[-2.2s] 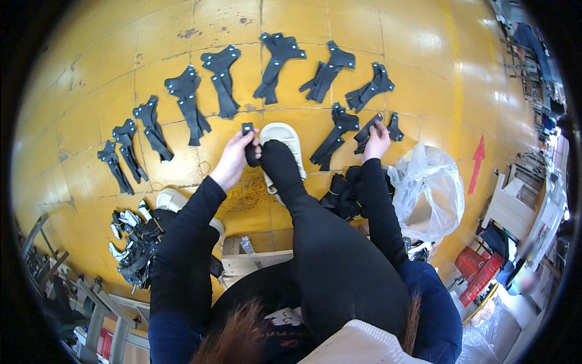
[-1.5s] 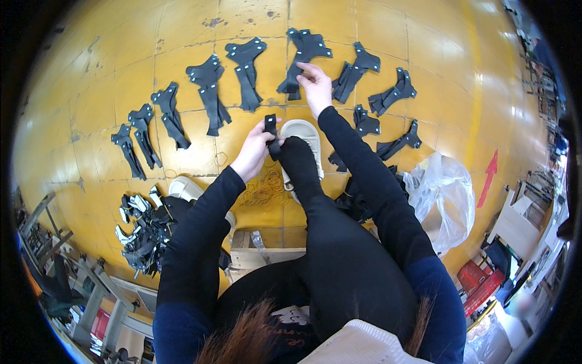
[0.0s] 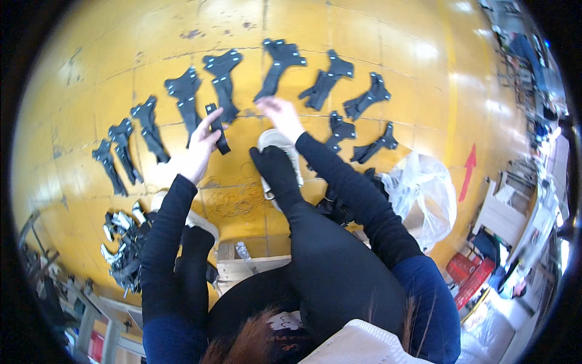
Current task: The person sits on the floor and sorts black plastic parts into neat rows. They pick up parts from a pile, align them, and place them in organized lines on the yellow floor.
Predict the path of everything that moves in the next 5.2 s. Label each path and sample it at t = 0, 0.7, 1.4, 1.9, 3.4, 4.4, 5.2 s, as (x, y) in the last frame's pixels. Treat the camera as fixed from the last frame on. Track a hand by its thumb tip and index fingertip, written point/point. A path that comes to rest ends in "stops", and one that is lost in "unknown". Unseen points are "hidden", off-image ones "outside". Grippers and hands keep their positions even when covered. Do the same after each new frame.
bundle of long black strips: hidden hidden hidden hidden (127, 179) (118, 178) (147, 154)
short black strip with sticker: (217, 128) (346, 116) hidden hidden hidden hidden hidden
left hand: (216, 137)/(217, 115) (259, 166)/(269, 150) (211, 206)/(213, 192) (165, 282)/(175, 256) (124, 173)/(117, 174) (104, 168)/(117, 158) (152, 152)/(152, 143)
right hand: (255, 111)/(254, 106) (349, 112)/(354, 109) (435, 126)/(430, 109) outside (142, 143)/(142, 140) (112, 170)/(110, 167) (154, 146)/(153, 141)

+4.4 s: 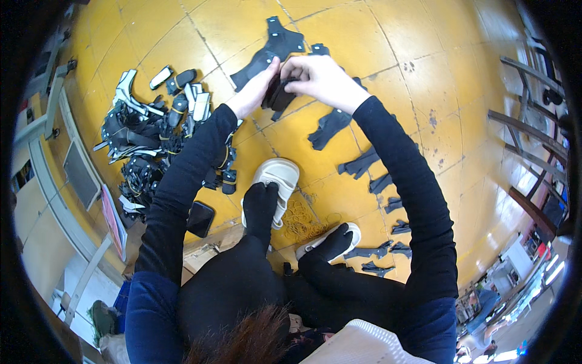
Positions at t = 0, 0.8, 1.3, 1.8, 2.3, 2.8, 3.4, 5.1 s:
bundle of long black strips: (276, 91) (323, 125) (320, 155) (338, 146) (338, 144) (344, 174) (343, 166) (392, 212)
left hand: (276, 58)/(293, 71) (333, 138)/(334, 124) (335, 157)/(325, 160) (353, 146)/(347, 149) (350, 145)/(349, 144) (357, 187)/(351, 181) (354, 171)/(350, 175) (400, 216)/(388, 219)
right hand: (292, 87)/(290, 76) (338, 136)/(340, 130) (375, 153)/(386, 146) (372, 149)/(378, 137) (372, 152)/(378, 147) (390, 169)/(398, 163) (379, 193)/(381, 188) (396, 231)/(396, 224)

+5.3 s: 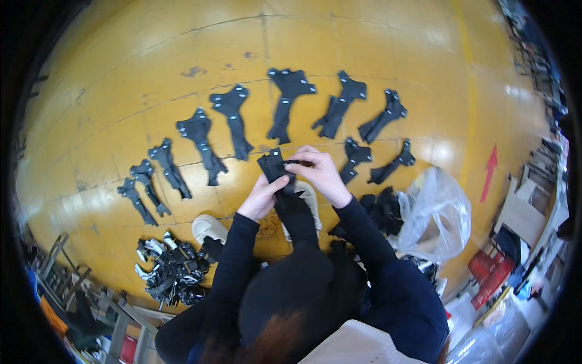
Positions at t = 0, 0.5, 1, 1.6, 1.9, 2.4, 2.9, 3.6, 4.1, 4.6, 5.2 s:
bundle of long black strips: (277, 173) (275, 182) (276, 162) (294, 163) (282, 169) (259, 166) (264, 169) (271, 171) (304, 180) (282, 179) (285, 184)
left hand: (285, 174)/(287, 166) (283, 183)/(285, 179) (286, 156)/(289, 152) (301, 156)/(304, 150) (289, 160)/(290, 157) (264, 156)/(268, 153) (272, 161)/(274, 158) (280, 162)/(282, 159) (310, 177)/(312, 174) (292, 176)/(294, 177) (293, 181)/(299, 180)
right hand: (291, 170)/(290, 165) (331, 123)/(346, 113) (344, 126)/(355, 118) (310, 166)/(310, 154) (322, 159)/(323, 153) (383, 131)/(390, 129) (380, 134)/(387, 133) (392, 147)/(395, 145) (320, 180)/(319, 175) (342, 174)/(355, 172) (361, 178)/(362, 174)

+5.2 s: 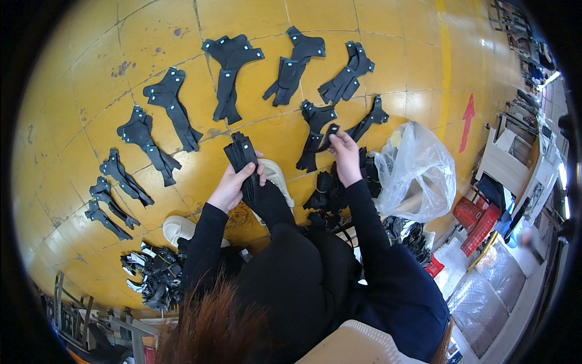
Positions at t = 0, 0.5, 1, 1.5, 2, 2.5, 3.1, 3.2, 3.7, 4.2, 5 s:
bundle of long black strips: (245, 165) (246, 166) (250, 167) (279, 160) (220, 188) (235, 214) (240, 227) (240, 228) (245, 232) (248, 242) (245, 213)
left hand: (252, 160)/(260, 156) (253, 161)/(261, 157) (258, 159)/(263, 156) (291, 167)/(277, 147) (225, 181)/(226, 162) (237, 206)/(249, 184) (250, 214)/(256, 193) (252, 216)/(258, 196) (254, 216)/(263, 201) (268, 231)/(263, 221) (250, 205)/(250, 178)
right hand: (331, 138)/(331, 134) (367, 121)/(371, 121) (369, 124)/(370, 127) (288, 154)/(291, 157) (277, 120)/(282, 116) (255, 134)/(247, 125) (247, 207)/(224, 192) (247, 212)/(225, 194) (243, 222)/(217, 200) (256, 235)/(219, 215) (247, 201)/(254, 165)

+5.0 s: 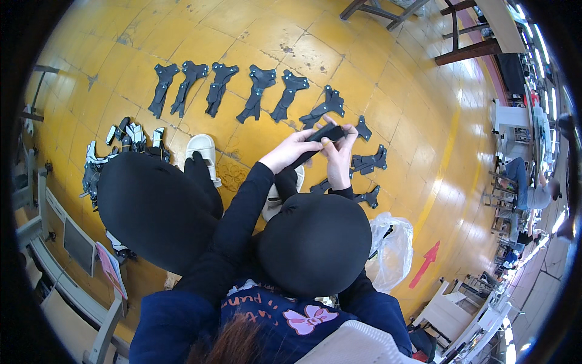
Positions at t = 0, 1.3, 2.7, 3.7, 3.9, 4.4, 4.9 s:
bundle of long black strips: (315, 145) (301, 144) (311, 150) stops
stack of short black pieces: hidden hidden (362, 196) (356, 200) (358, 201) (340, 174) (312, 137)
left hand: (320, 144)/(324, 138) (227, 142)/(221, 141) (303, 194)/(305, 193) (288, 187)/(291, 189) (289, 187)/(292, 189) (330, 191)/(328, 193) (303, 146)/(301, 153)
right hand: (323, 139)/(342, 127) (301, 143)/(312, 138) (327, 184)/(332, 173) (353, 205)/(361, 203) (355, 205)/(361, 205) (325, 183)/(327, 179) (362, 176)/(368, 176)

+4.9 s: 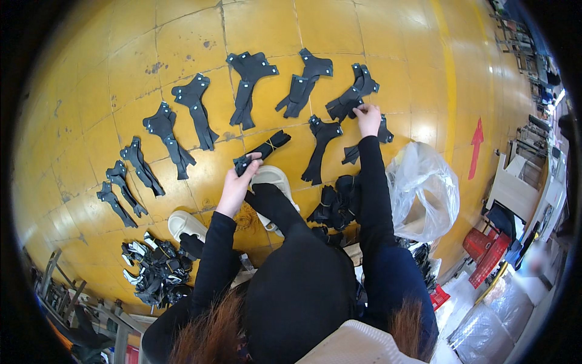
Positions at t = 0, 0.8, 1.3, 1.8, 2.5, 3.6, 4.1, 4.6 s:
stack of short black pieces: (244, 167) (209, 144) (221, 134) (227, 132) (213, 129) (199, 133) (190, 121) (142, 190)
left hand: (253, 159)/(259, 165) (216, 139)/(220, 141) (233, 129)/(238, 133) (241, 127)/(247, 130) (229, 122)/(230, 127) (217, 124)/(216, 128) (204, 115)/(216, 114) (172, 191)/(176, 189)
right hand: (356, 109)/(364, 104) (351, 98)/(364, 95) (317, 104)/(314, 98) (302, 87)/(307, 75) (298, 92)/(298, 86) (251, 93)/(256, 83) (225, 122)/(223, 119) (211, 117)/(211, 107)

